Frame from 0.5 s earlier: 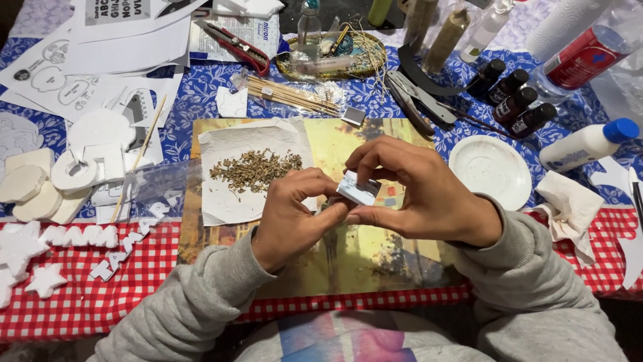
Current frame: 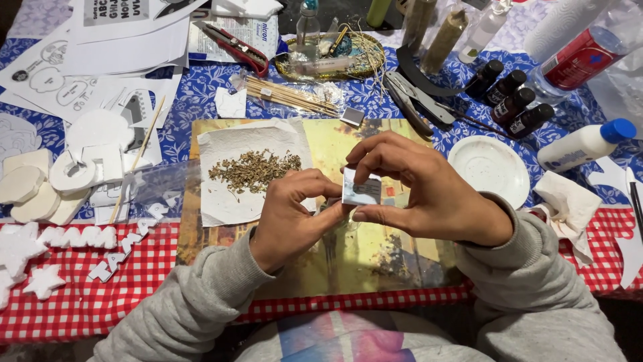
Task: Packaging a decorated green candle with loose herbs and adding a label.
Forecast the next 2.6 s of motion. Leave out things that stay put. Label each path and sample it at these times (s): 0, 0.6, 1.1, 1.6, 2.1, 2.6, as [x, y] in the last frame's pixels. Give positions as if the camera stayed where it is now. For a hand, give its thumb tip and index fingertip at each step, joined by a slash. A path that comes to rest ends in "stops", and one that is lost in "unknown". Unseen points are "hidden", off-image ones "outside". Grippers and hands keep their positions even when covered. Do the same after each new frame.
small folded printed paper label: [361, 188] [364, 192] [361, 183] [350, 198] [350, 193] [352, 191]
small clear plastic herb bag: [332, 205] [334, 206] [336, 207] [337, 211] [339, 215] [341, 215]
left hand: [347, 207]/[347, 198] [348, 206]/[347, 198] [346, 207]/[345, 198] [349, 212]/[347, 196] [347, 207]/[343, 188] [339, 207]/[334, 190]
right hand: [357, 217]/[361, 185] [365, 209]/[355, 184] [364, 181]/[368, 148] [366, 198]/[364, 187] [366, 197]/[367, 184] [371, 198]/[366, 184]

